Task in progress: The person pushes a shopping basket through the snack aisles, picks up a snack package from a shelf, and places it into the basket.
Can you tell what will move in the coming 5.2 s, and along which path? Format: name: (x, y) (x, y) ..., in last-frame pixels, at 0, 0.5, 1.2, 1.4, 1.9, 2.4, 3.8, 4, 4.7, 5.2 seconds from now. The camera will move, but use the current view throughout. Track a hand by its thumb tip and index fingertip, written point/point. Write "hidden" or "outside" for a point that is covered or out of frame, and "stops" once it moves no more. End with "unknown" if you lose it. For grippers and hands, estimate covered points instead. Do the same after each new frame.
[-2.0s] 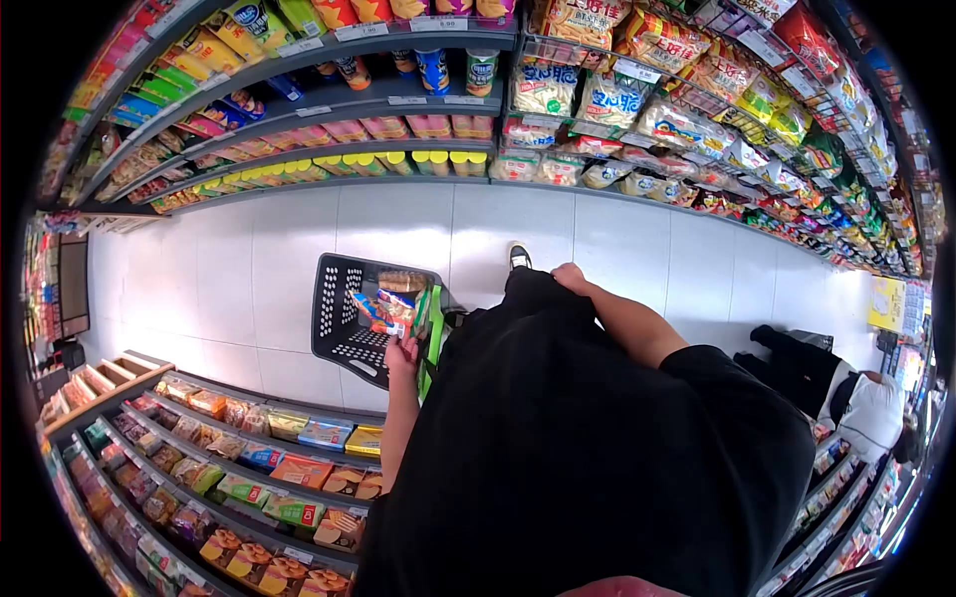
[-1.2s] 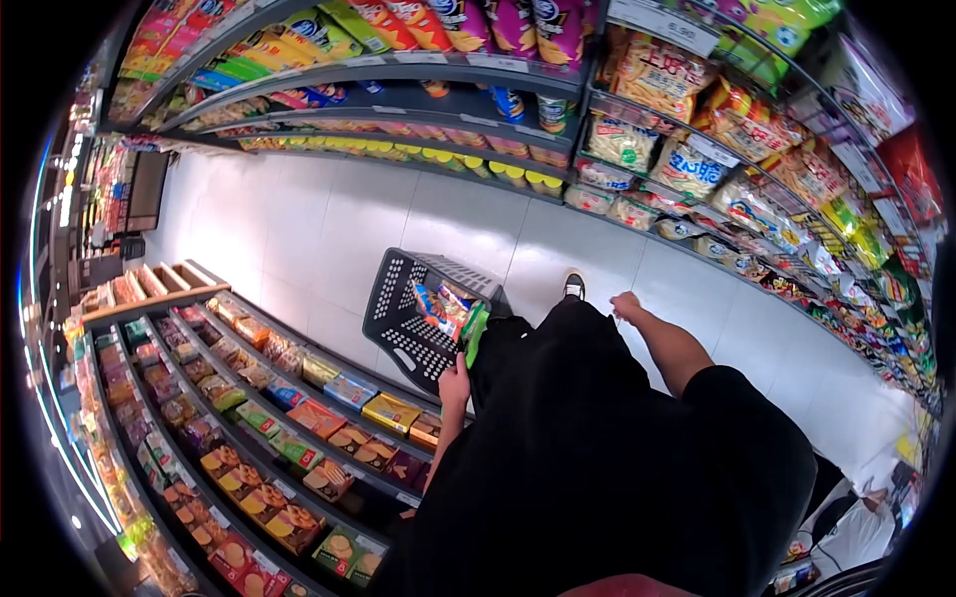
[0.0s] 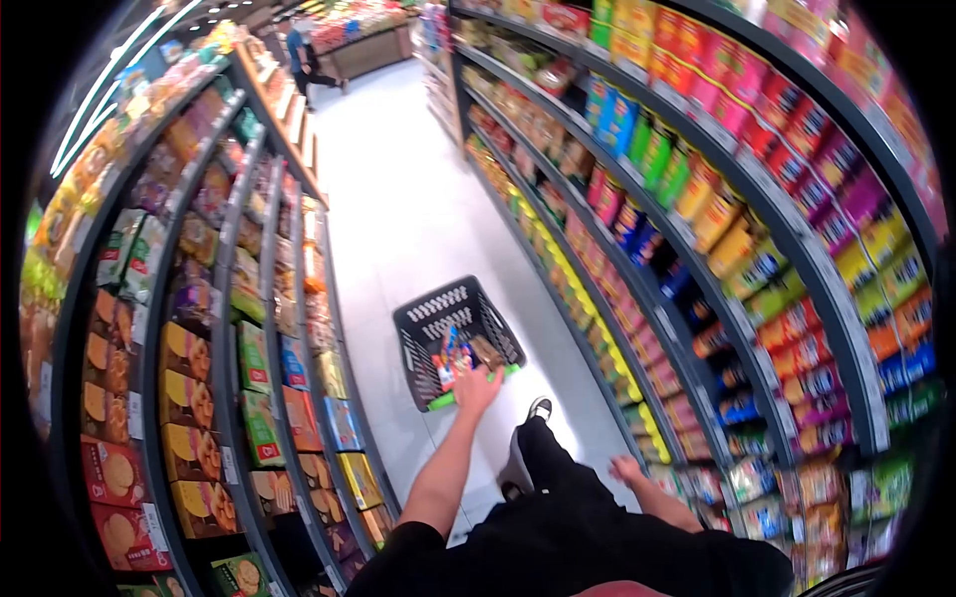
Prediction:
black shopping basket with green handle: (457, 342) (439, 276) (392, 217) (380, 191) (372, 175) (367, 153) (351, 118) (358, 114) (382, 110) (379, 121)
left hand: (502, 370)/(487, 371) (461, 312)/(451, 318) (390, 246)/(387, 251) (379, 204)/(375, 213) (386, 196)/(381, 208) (361, 165)/(359, 174) (331, 133)/(330, 137) (330, 129)/(329, 132) (350, 112)/(350, 115) (368, 109)/(368, 109)
right hand: (609, 461)/(610, 467) (569, 370)/(568, 376) (528, 313)/(532, 317) (493, 288)/(498, 295) (461, 273)/(474, 282) (401, 164)/(402, 169) (331, 139)/(338, 142) (330, 133)/(335, 136) (346, 118)/(349, 119) (352, 119)/(355, 124)

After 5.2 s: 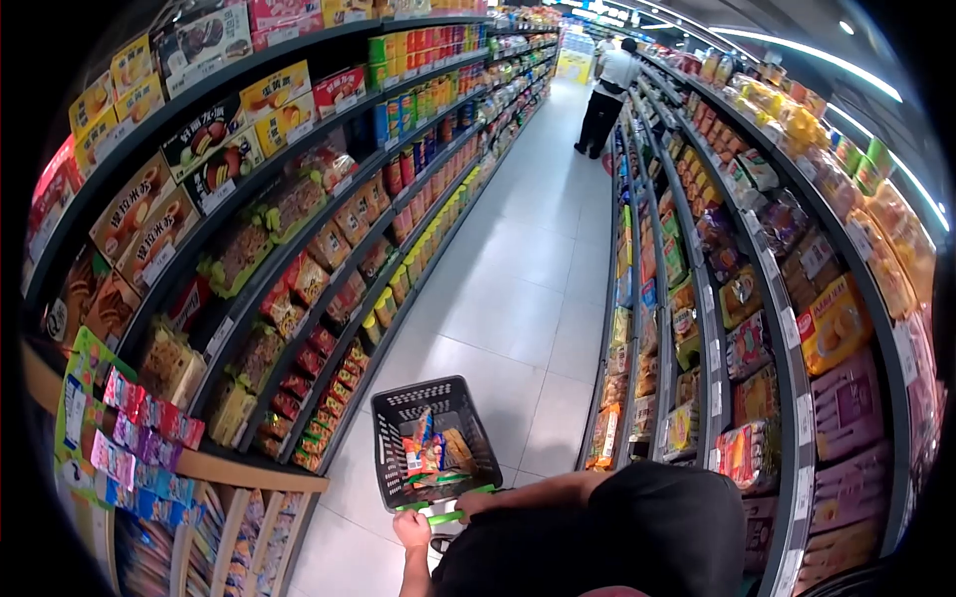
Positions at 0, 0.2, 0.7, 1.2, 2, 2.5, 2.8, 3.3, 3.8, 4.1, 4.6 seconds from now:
black shopping basket with green handle: (433, 443) (448, 442) (462, 430) (468, 409) (467, 367) (448, 358) (441, 346) (462, 311) (497, 270) (511, 242) (521, 207)
left hand: (419, 515)/(418, 520) (425, 509)/(423, 514) (432, 485)/(430, 489) (431, 470)/(427, 474) (453, 430)/(447, 432) (437, 428)/(440, 427) (428, 410)/(433, 410) (435, 366)/(440, 364) (455, 301)/(461, 298) (483, 269)/(481, 265) (515, 230)/(505, 228)
right hand: (463, 522)/(460, 514) (465, 526)/(467, 517) (459, 493)/(474, 496) (459, 474)/(472, 481) (474, 423)/(484, 432) (490, 414)/(498, 416) (478, 399)/(485, 404) (482, 362)/(483, 368) (504, 308)/(504, 312) (514, 340)/(509, 353) (510, 344)/(504, 353)

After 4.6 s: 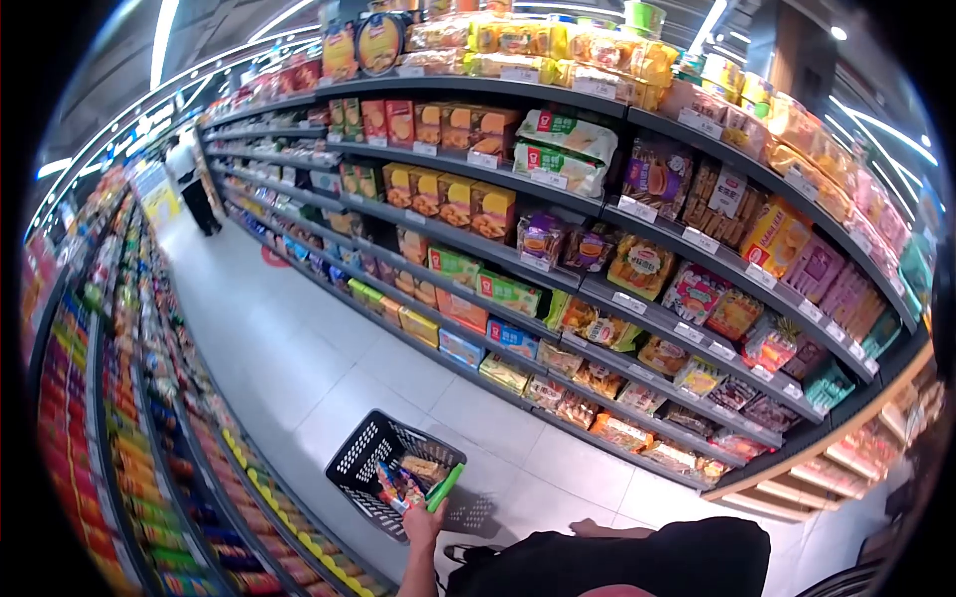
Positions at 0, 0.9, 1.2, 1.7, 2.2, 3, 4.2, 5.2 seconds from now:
black shopping basket with green handle: (394, 473) (295, 393) (281, 381) (241, 360) (223, 336) (209, 298) (221, 265) (244, 260)
left hand: (445, 502)/(425, 508) (312, 419)/(314, 437) (296, 412)/(299, 422) (251, 381)/(253, 391) (231, 353)/(232, 363) (215, 309)/(217, 316) (200, 281)/(202, 275) (231, 243)/(237, 237)
right hand: (566, 527)/(571, 533) (472, 464)/(478, 465) (344, 358)/(349, 363) (264, 371)/(275, 373) (244, 359)/(252, 351) (226, 309)/(230, 307) (196, 290)/(200, 294) (234, 259)/(235, 264)

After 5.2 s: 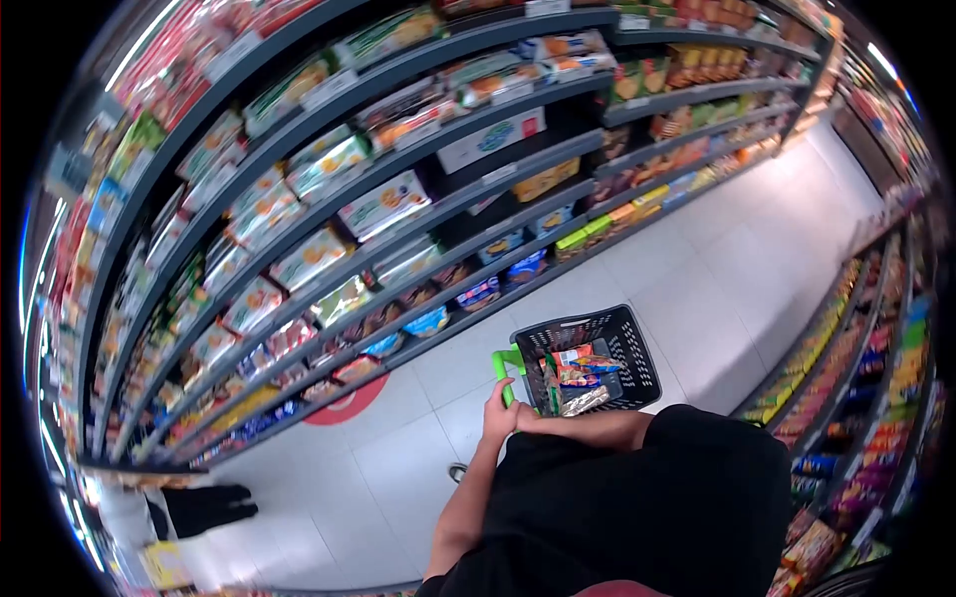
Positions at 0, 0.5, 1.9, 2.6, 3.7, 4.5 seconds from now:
black shopping basket with green handle: (584, 363) (597, 336) (713, 228) (740, 215) (775, 162) (800, 145)
left hand: (514, 401)/(510, 379) (545, 361)/(539, 348) (674, 247)/(667, 245) (704, 241)/(692, 241) (747, 157)/(742, 158) (780, 132)/(777, 130)
right hand: (501, 421)/(506, 420) (533, 389)/(530, 387) (683, 246)/(685, 258) (711, 235)/(709, 257) (749, 170)/(749, 175) (783, 142)/(784, 144)

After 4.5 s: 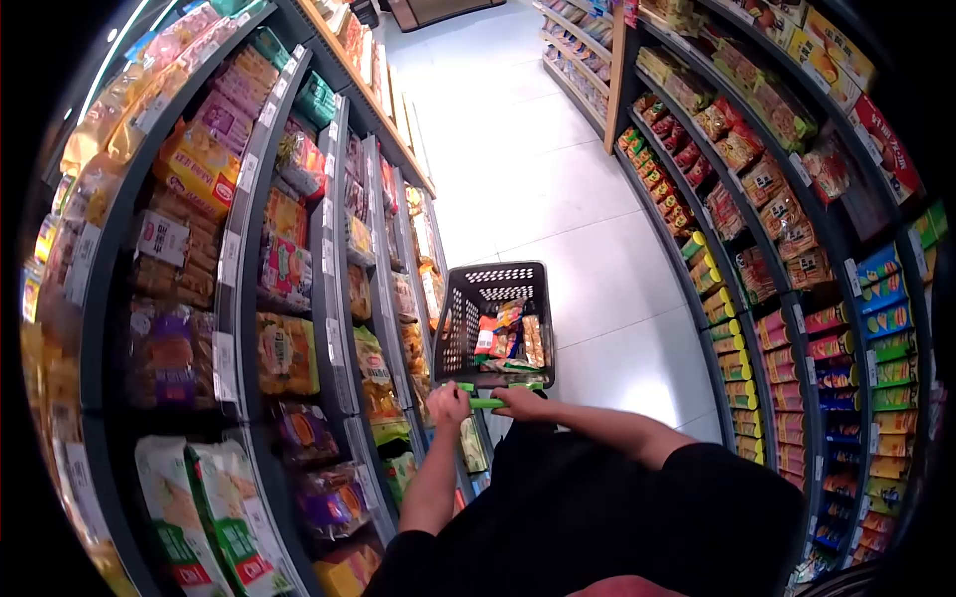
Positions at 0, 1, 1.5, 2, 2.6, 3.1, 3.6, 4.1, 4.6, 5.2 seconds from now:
black shopping basket with green handle: (496, 327) (499, 179) (493, 140) (469, 123) (476, 111) (493, 104) (516, 106) (507, 106) (492, 102) (490, 103)
left hand: (462, 388)/(457, 393) (487, 225)/(482, 230) (480, 173)/(477, 180) (462, 144)/(458, 149) (454, 129)/(451, 133) (457, 123)/(452, 128) (468, 116)/(463, 121) (462, 114)/(458, 115) (445, 108)/(447, 106) (440, 109)/(442, 109)
right hand: (493, 413)/(494, 399) (507, 218)/(514, 228) (497, 168)/(507, 180) (484, 152)/(491, 163) (475, 144)/(479, 154) (473, 135)/(476, 144) (475, 119)/(478, 127) (472, 118)/(472, 124) (448, 104)/(443, 121) (443, 108)/(442, 125)

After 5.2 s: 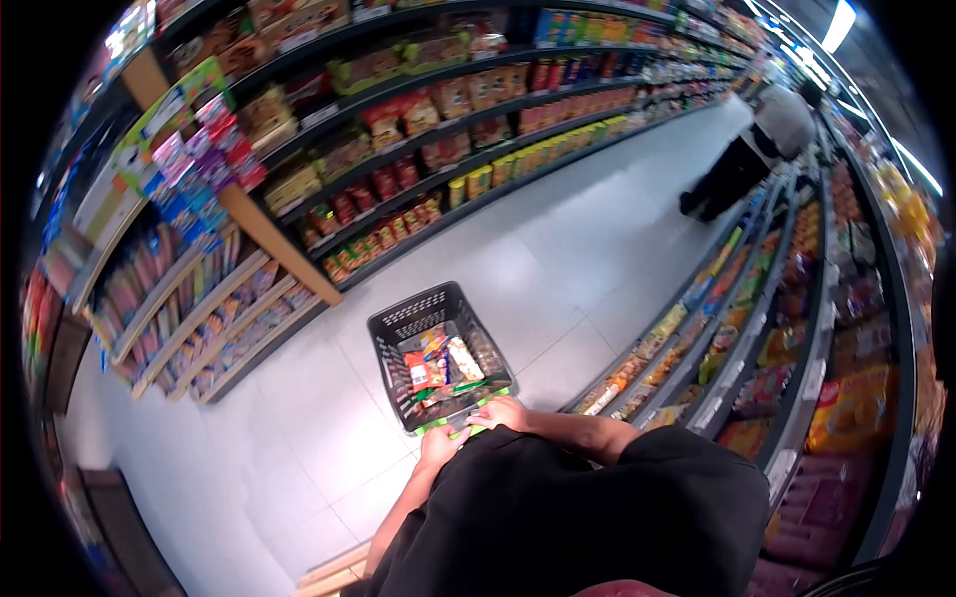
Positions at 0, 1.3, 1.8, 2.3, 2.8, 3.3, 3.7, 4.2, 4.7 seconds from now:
right hand: (469, 421)/(488, 419) (486, 416)/(498, 414) stops

